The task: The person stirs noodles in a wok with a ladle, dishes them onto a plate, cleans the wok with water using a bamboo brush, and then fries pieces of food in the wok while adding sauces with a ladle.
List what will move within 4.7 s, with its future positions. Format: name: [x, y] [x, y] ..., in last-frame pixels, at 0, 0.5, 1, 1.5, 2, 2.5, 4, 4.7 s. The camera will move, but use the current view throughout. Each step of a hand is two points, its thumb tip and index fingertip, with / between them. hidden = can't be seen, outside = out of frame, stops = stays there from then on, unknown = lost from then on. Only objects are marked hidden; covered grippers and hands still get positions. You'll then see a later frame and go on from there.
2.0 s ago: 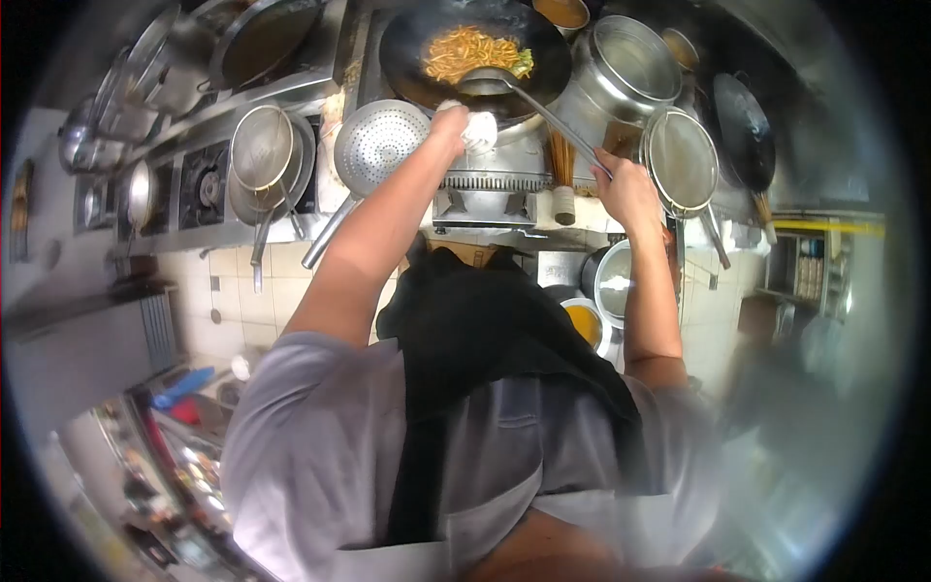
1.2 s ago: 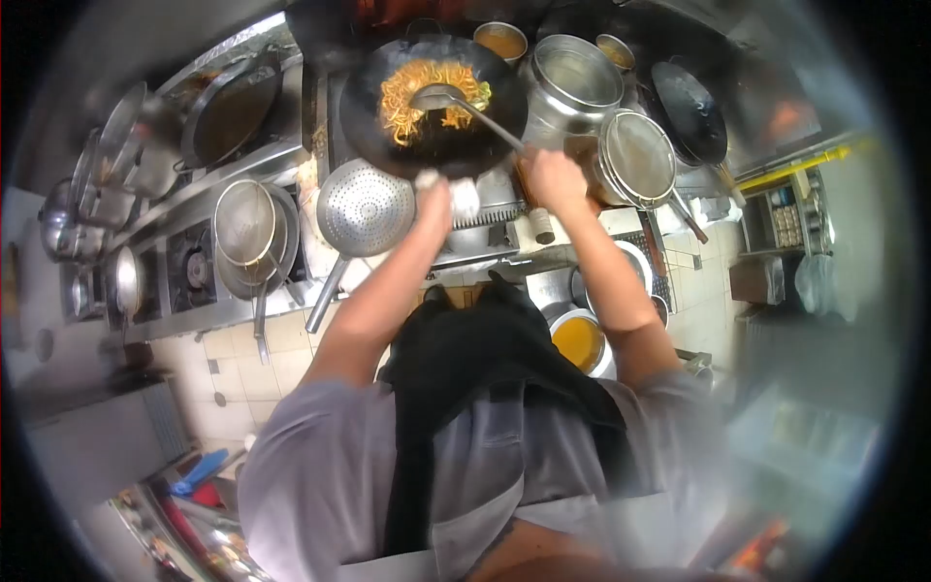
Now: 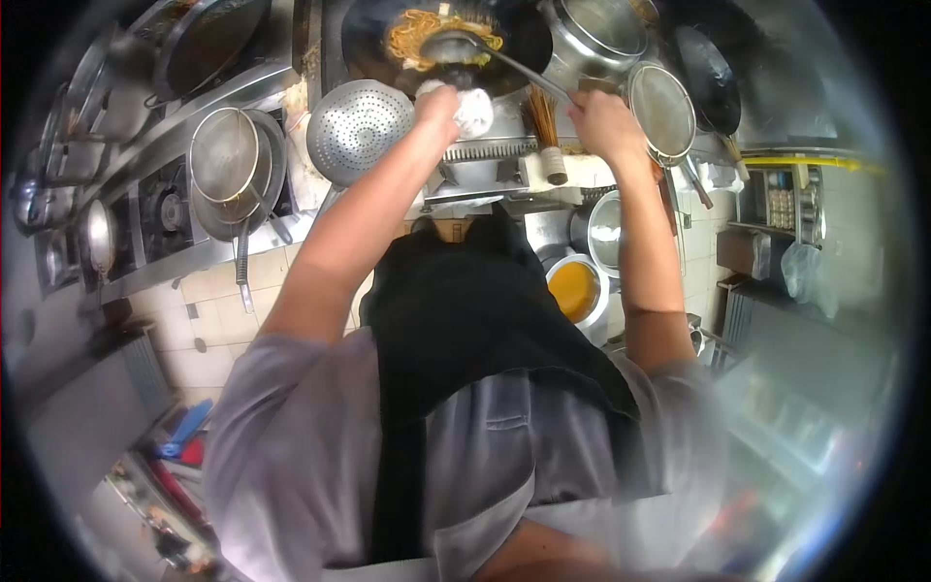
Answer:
long steel ladle with wooden grip: [498, 57] [508, 74] [524, 23] [524, 9] [533, 36] [509, 33] [521, 33] [518, 34]
white cloth: [471, 111] [468, 126] [459, 142] [451, 98] [457, 100] [465, 124] [469, 162] [468, 162]
stir-fried noodles: [439, 38] [442, 27] [452, 1] [454, 31] [500, 33] [455, 13] outside outside
left hand: [454, 87]/[456, 86] [452, 102]/[455, 97] [445, 122]/[447, 120] [439, 75]/[442, 77] [448, 78]/[456, 79] [453, 104]/[452, 105] [455, 139]/[451, 130] [454, 139]/[453, 132]
right hand: [572, 108]/[573, 95] [591, 131]/[588, 117] [588, 121]/[590, 104] [544, 66]/[546, 66] [618, 91]/[614, 88] [573, 91]/[574, 81] [582, 103]/[582, 82] [580, 103]/[577, 80]

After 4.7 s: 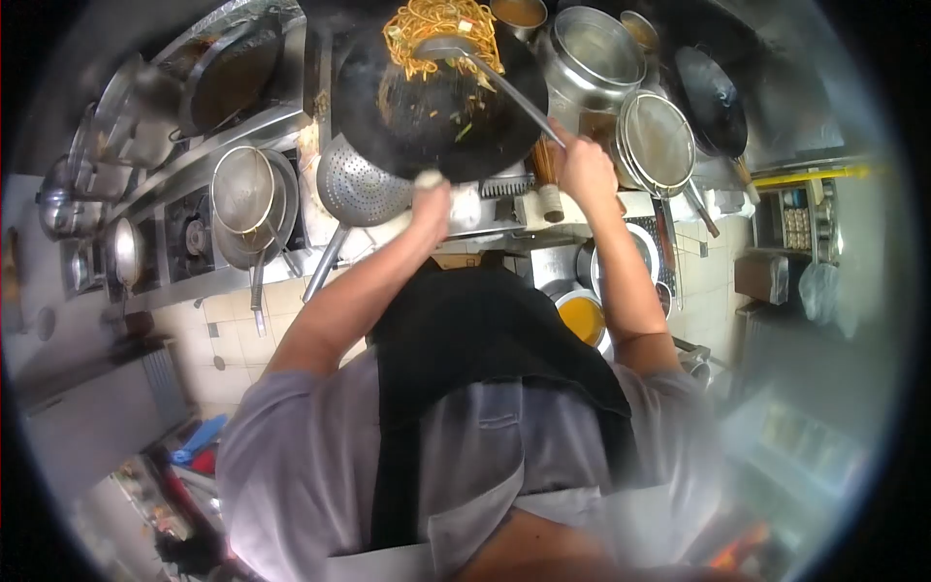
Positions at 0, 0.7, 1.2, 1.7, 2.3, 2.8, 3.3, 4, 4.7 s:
large black wok: [439, 96] [443, 77] [442, 78] [440, 85] [444, 65] [440, 78] [438, 78] [437, 82] [437, 86]
long steel ladle with wooden grip: [495, 79] [492, 101] [496, 108] [502, 78] [504, 106] [482, 79] [479, 107] [465, 101] [465, 93]
white cloth: [461, 204] [463, 154] [464, 163] [460, 186] [452, 142] [465, 175] [462, 158] [460, 152] [458, 175]
stir-fried noodles: [439, 33] [440, 93] [443, 69] [446, 29] [450, 62] [433, 63] [429, 80] [424, 88] [429, 63]
left hand: [447, 182]/[447, 175] [444, 132]/[454, 131] [442, 142]/[449, 140] [445, 165]/[446, 162] [442, 118]/[446, 117] [450, 152]/[450, 150] [448, 137]/[453, 134] [447, 131]/[451, 127] [443, 154]/[444, 149]
right hand: [557, 143]/[555, 119] [566, 144]/[558, 132] [583, 163]/[573, 144] [558, 147]/[557, 124] [580, 160]/[575, 146] [546, 140]/[543, 132] [548, 152]/[546, 142] [531, 149]/[536, 145] [529, 149]/[535, 149]

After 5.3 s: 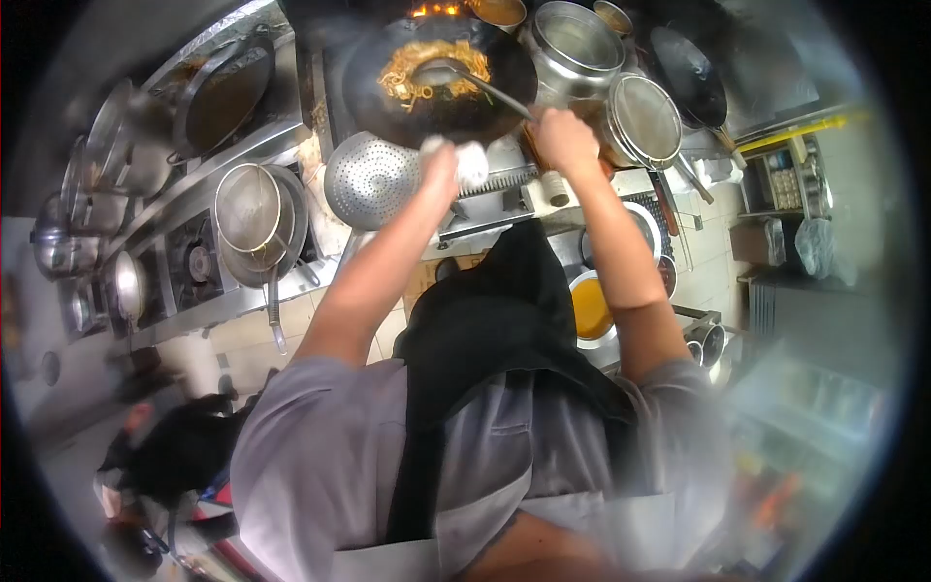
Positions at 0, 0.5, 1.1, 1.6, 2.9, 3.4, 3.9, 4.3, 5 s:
large black wok: [439, 81] [438, 78] [456, 86] [497, 242] [625, 518] [669, 489] [660, 469] [664, 459] [655, 465]
long steel ladle with wooden grip: [474, 81] [538, 87] [479, 131] [538, 378] outside [485, 578] [488, 540] [493, 534] [490, 523]
white cloth: [467, 163] [465, 131] [464, 186] [452, 361] [507, 465] [556, 445] [573, 442] [576, 438] [570, 431]
stir-fried noodles: [433, 70] [438, 76] [439, 76] [522, 294] outside [598, 557] [572, 532] [568, 527] [538, 536]
left hand: [450, 147]/[452, 143] [445, 110]/[454, 109] [452, 165]/[453, 164] [448, 340]/[450, 327] [533, 464]/[543, 466] [582, 444]/[595, 445] [592, 441]/[609, 439] [594, 438]/[612, 435] [588, 431]/[607, 429]
right hand: [539, 128]/[543, 121] [550, 167]/[551, 176] [496, 144]/[479, 154] [560, 414]/[532, 411] outside outside/[437, 565] [423, 546]/[439, 528] [428, 540]/[440, 521] [447, 514]/[447, 504]

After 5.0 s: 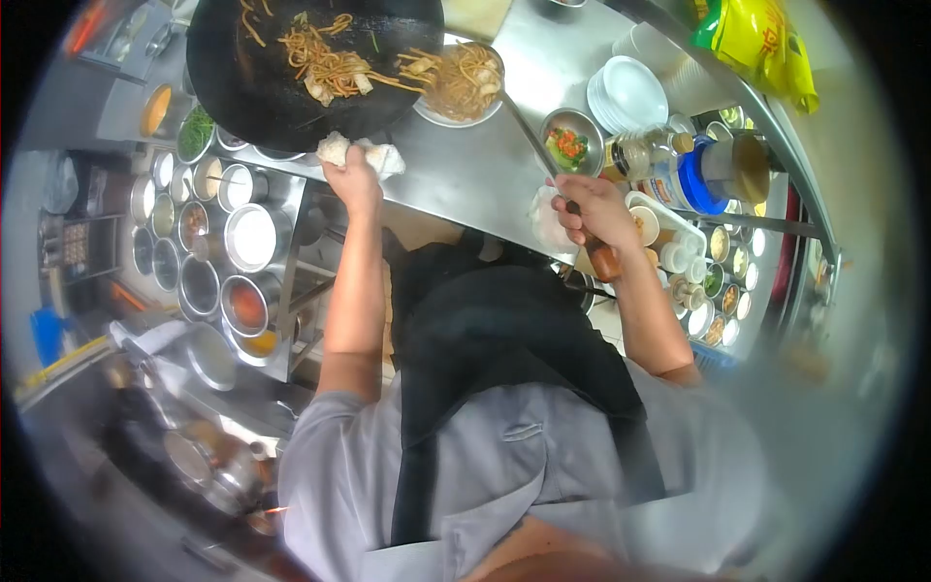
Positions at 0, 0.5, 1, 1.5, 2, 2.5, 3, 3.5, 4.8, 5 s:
large black wok: [314, 61] [316, 57] [315, 58] [318, 43] [321, 36] [335, 29] [344, 24] [342, 32] [334, 21] [337, 21]
long steel ladle with wooden grip: [524, 127] [519, 111] [515, 104] [474, 52] [376, 24] [351, 32] [387, 21] [437, 22] [477, 65] [483, 72]
white cloth: [377, 159] [379, 151] [376, 144] [382, 145] [395, 148] [404, 146] [413, 135] [408, 134] [404, 129] [402, 125]
left hand: [357, 147]/[340, 134] [355, 140]/[343, 131] [352, 132]/[338, 125] [356, 131]/[343, 120] [368, 134]/[356, 121] [378, 130]/[363, 117] [387, 120]/[372, 108] [384, 120]/[365, 109] [379, 114]/[361, 102] [376, 111]/[359, 101]
right hand: [563, 178]/[554, 188] [535, 205]/[540, 200] [540, 215]/[543, 201] [527, 173]/[534, 148] [433, 101]/[437, 75] [445, 119]/[441, 87] [469, 101]/[466, 71] [525, 114]/[521, 82] [547, 152]/[547, 122] [547, 155]/[547, 125]

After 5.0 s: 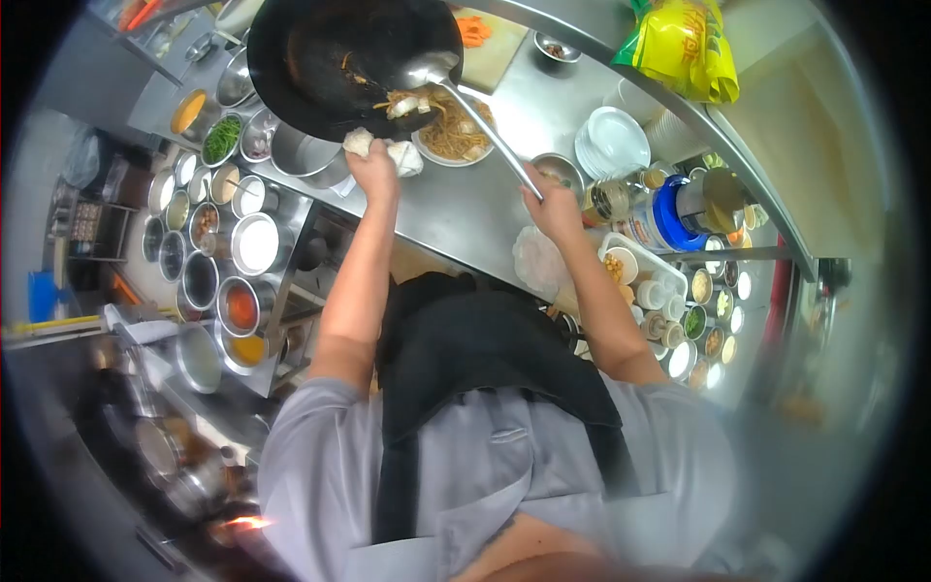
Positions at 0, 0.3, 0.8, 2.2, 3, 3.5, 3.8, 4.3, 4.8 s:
large black wok: [355, 58] [353, 68] [360, 71] [363, 70] [349, 77] [288, 154] [216, 332] [254, 519] [238, 505]
long steel ladle with wooden grip: [473, 113] [492, 142] [510, 152] [452, 108] [522, 152] [517, 181] [464, 220] [310, 300] [204, 358]
white cloth: [400, 156] [397, 155] [401, 149] [404, 145] [391, 146] [320, 275] [294, 469] [291, 499] [281, 470]
left hand: [379, 141]/[366, 131] [377, 139]/[364, 129] [381, 133]/[366, 124] [382, 127]/[367, 119] [371, 131]/[357, 122] [295, 259]/[298, 250] [275, 458]/[273, 447] [282, 513]/[278, 510] [273, 485]/[270, 479]
right hand: [526, 190]/[527, 163] [542, 225]/[544, 196] [555, 251]/[561, 222] [501, 186]/[503, 160] [578, 253]/[580, 230] [549, 262]/[540, 257] [527, 316]/[507, 303] [468, 312]/[445, 319] [290, 309]/[288, 316]

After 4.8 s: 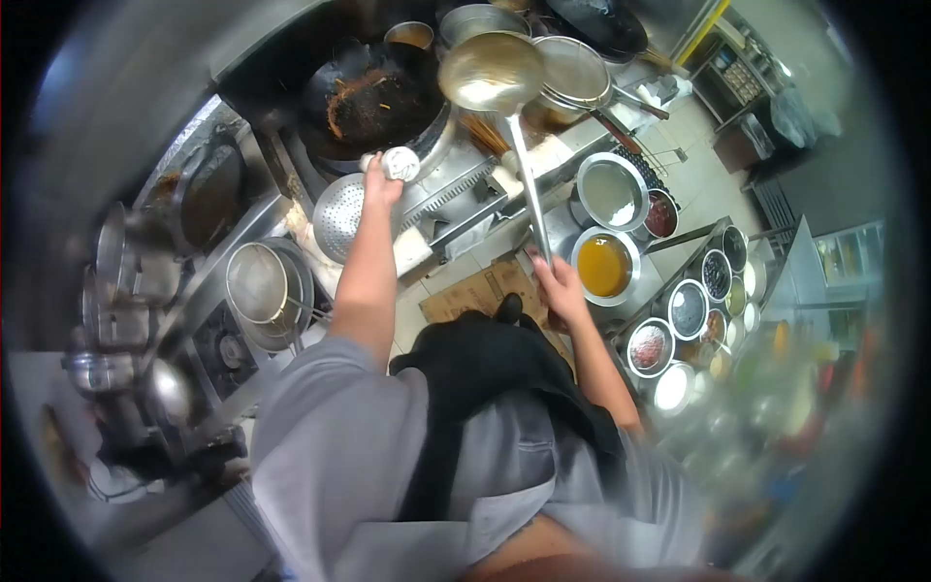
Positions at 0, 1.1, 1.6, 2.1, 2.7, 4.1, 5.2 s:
long steel ladle with wooden grip: [518, 145] [442, 139] [419, 148] [419, 107] [443, 33] [481, 33] [488, 37]
white cloth: [397, 164] [480, 178] [453, 192] [452, 145] [449, 198] [410, 253] [410, 232]
left hand: [385, 152]/[391, 149] [496, 181]/[485, 184] [462, 176]/[459, 178] [462, 129]/[464, 132] [442, 182]/[431, 176] [401, 236]/[404, 233] [392, 212]/[398, 214]
right hand: [537, 265]/[533, 253] [395, 125]/[397, 115] [551, 26]/[404, 57] [515, 102]/[511, 94] [460, 54]/[471, 65] [506, 32]/[493, 40] [512, 74]/[520, 86]

